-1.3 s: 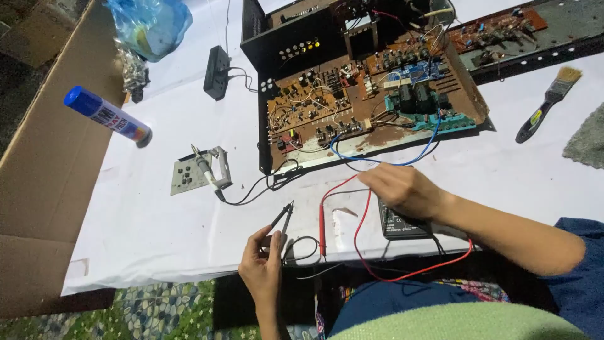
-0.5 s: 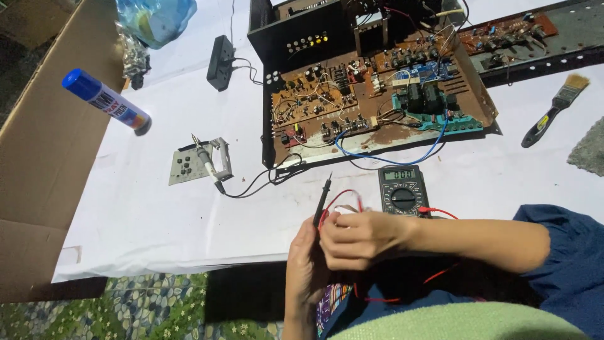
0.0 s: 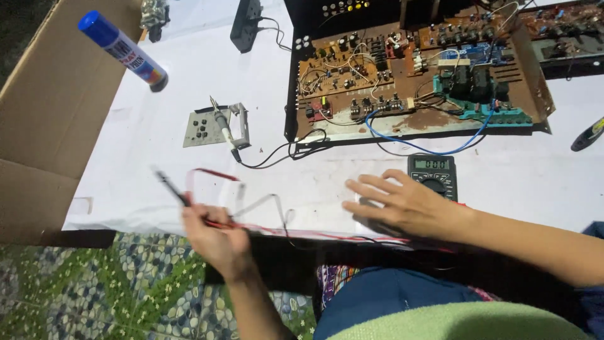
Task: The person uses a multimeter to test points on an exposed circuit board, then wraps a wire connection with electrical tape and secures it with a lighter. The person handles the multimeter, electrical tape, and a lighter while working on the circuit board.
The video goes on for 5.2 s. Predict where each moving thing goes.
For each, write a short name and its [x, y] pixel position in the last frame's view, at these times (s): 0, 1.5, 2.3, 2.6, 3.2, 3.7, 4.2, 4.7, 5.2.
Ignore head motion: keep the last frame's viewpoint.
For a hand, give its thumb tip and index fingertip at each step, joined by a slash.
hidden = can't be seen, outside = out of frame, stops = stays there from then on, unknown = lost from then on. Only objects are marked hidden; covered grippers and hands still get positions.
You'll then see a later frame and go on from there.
black multimeter probe: [174, 190] [211, 178] [213, 170] stops
red multimeter probe: [215, 223] hidden [190, 158] stops
roll of black electrical tape: hidden hidden hidden [483, 166] [415, 196] [423, 178] [411, 181] [415, 178] [418, 177]
left hand: [181, 208]/[184, 194] [207, 167]/[198, 166] [341, 143]/[345, 143] [429, 196]/[430, 174] [393, 210]/[404, 191] [406, 201]/[399, 180] [393, 199]/[397, 186] [394, 197]/[394, 180] [395, 197]/[396, 190]

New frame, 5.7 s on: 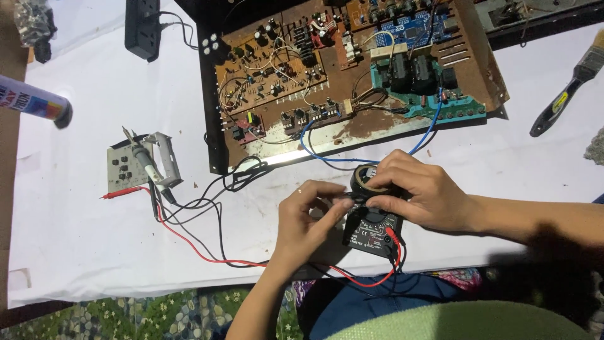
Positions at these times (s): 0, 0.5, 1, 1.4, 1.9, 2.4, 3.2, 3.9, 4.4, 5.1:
roll of black electrical tape: [368, 181] [368, 180] [369, 178] [367, 179] [368, 178] [369, 177] [376, 168] [415, 188] [449, 202] [468, 174]
left hand: [348, 201]/[342, 190] [352, 208]/[353, 207] [352, 193]/[355, 186] [356, 195]/[357, 198] [357, 203]/[344, 195] [358, 194]/[356, 190] [360, 205]/[361, 204] [364, 193]/[364, 182] [394, 194]/[396, 189] [400, 186]/[401, 181]
right hand: [370, 200]/[368, 187] [367, 203]/[366, 187] [369, 204]/[366, 191] [369, 203]/[368, 192] [369, 202]/[369, 186] [370, 204]/[368, 185] [370, 194]/[382, 177] [415, 212]/[414, 196] [418, 203]/[414, 194] [447, 201]/[459, 174]

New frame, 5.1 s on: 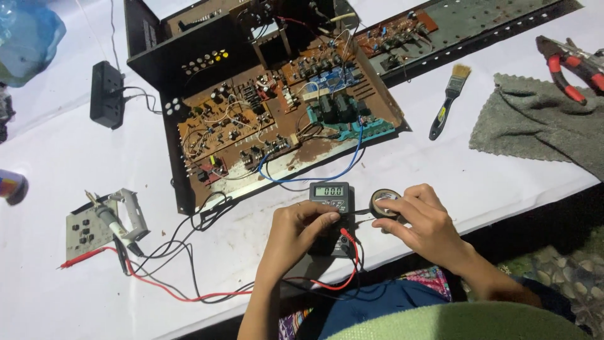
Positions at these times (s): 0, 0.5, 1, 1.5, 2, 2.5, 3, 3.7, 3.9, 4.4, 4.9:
roll of black electrical tape: [386, 203] [416, 188] [411, 197] stops
long metal panel with small circuit board: [458, 33] [458, 33] [458, 33] [458, 33] [458, 33] [458, 33] [458, 33] [473, 11] [474, 5] outside outside
left hand: [335, 218]/[336, 214] [325, 212]/[326, 199] [298, 197]/[299, 188] [291, 192]/[293, 184] [314, 182]/[316, 179] [326, 174]/[330, 168] [311, 172]/[318, 166] [323, 154]/[326, 148] [369, 118]/[368, 114] [430, 69]/[415, 61] [376, 55]/[373, 55]
right hand: [377, 228]/[378, 204] [408, 210]/[411, 193] [435, 122]/[431, 115] [407, 65]/[406, 64] [399, 72]/[401, 74] [398, 73]/[400, 71] [409, 63]/[405, 62] [451, 30]/[443, 31] [454, 26]/[446, 24] stops

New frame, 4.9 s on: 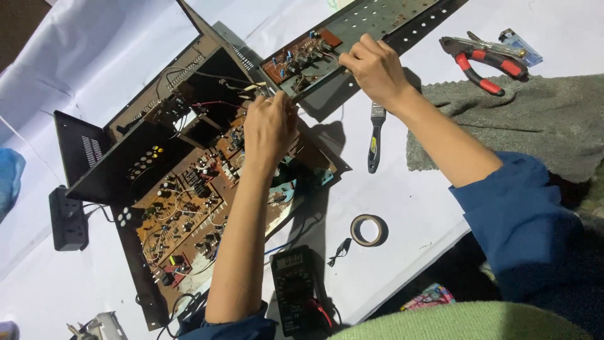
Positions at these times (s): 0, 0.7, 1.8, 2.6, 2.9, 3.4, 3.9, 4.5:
long metal panel with small circuit board: [361, 40] [365, 42] [354, 69] stops
thin brown and white wire: hidden hidden [329, 110] [317, 127] [316, 129] [317, 127] [314, 130] [309, 128]
left hand: [289, 106]/[285, 108] [305, 120]/[306, 104] [268, 199]/[260, 174] [239, 211]/[235, 194] [285, 222]/[272, 223] [297, 217]/[294, 219] [300, 210]/[293, 208] [294, 190]/[293, 175]
right hand: [351, 57]/[347, 64] [354, 76]/[344, 71] [337, 67]/[339, 65] [324, 136]/[320, 129] [323, 138]/[319, 132] [320, 134]/[318, 131] [317, 139]/[314, 137] [315, 138]/[312, 135]

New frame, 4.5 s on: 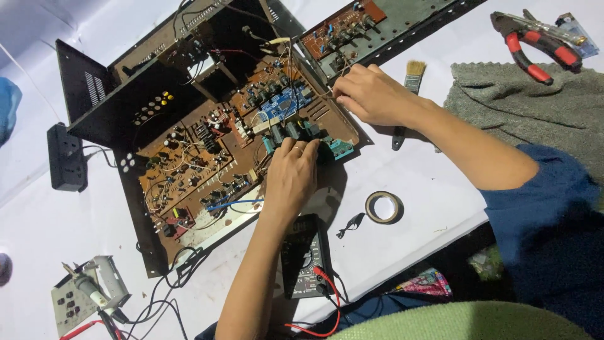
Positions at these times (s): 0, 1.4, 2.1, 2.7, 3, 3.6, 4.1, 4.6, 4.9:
roll of black electrical tape: [383, 207] [383, 207] [383, 207] [383, 207] [383, 207] [383, 207] [383, 207] [383, 207] [378, 226]
thin brown and white wire: [335, 89] [332, 94] [332, 93] [329, 89] [326, 85] [333, 79] [336, 89] [347, 90] [349, 86]
left hand: [314, 154]/[315, 138] [324, 102]/[321, 99] [325, 102]/[323, 105] [320, 100]/[325, 101] [319, 96]/[319, 88] [331, 87]/[327, 76] [331, 97]/[333, 91] [339, 105]/[339, 101] [337, 103]/[338, 97]
right hand: [342, 99]/[339, 96] [339, 100]/[337, 98] [336, 109]/[336, 107] [346, 91]/[332, 89] [335, 93]/[332, 93] [330, 94]/[329, 87] [337, 94]/[339, 93] [346, 97]/[344, 90] [389, 256]/[374, 226]

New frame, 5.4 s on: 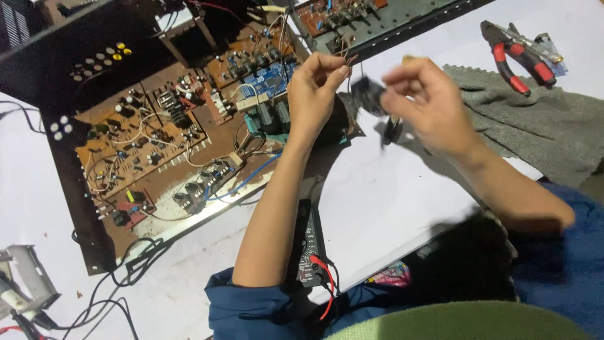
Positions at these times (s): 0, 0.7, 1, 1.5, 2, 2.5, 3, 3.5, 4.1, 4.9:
roll of black electrical tape: [371, 96] [360, 74] [357, 75] [358, 67] [360, 67] [357, 60] [356, 59] [351, 67] [354, 82] [347, 63]
thin brown and white wire: [347, 59] [340, 53] [341, 52] [343, 52] [343, 49] [342, 49] [339, 44] [336, 44] [338, 44] [332, 41]
left hand: [345, 72]/[343, 67] [338, 72]/[331, 60] [337, 74]/[330, 62] [346, 71]/[343, 48] [345, 72]/[349, 61] [347, 75]/[350, 69] [349, 79]/[351, 73] [339, 68]/[332, 60] [342, 75]/[342, 64] [339, 76]/[334, 57]
right hand: [386, 103]/[386, 82] [361, 76]/[371, 65] [357, 78]/[352, 67] [363, 80]/[350, 56] [364, 81]/[362, 44] [367, 76]/[361, 63] [354, 60]/[352, 61] [361, 77]/[357, 75] [386, 45]/[361, 72] [356, 79]/[349, 72]

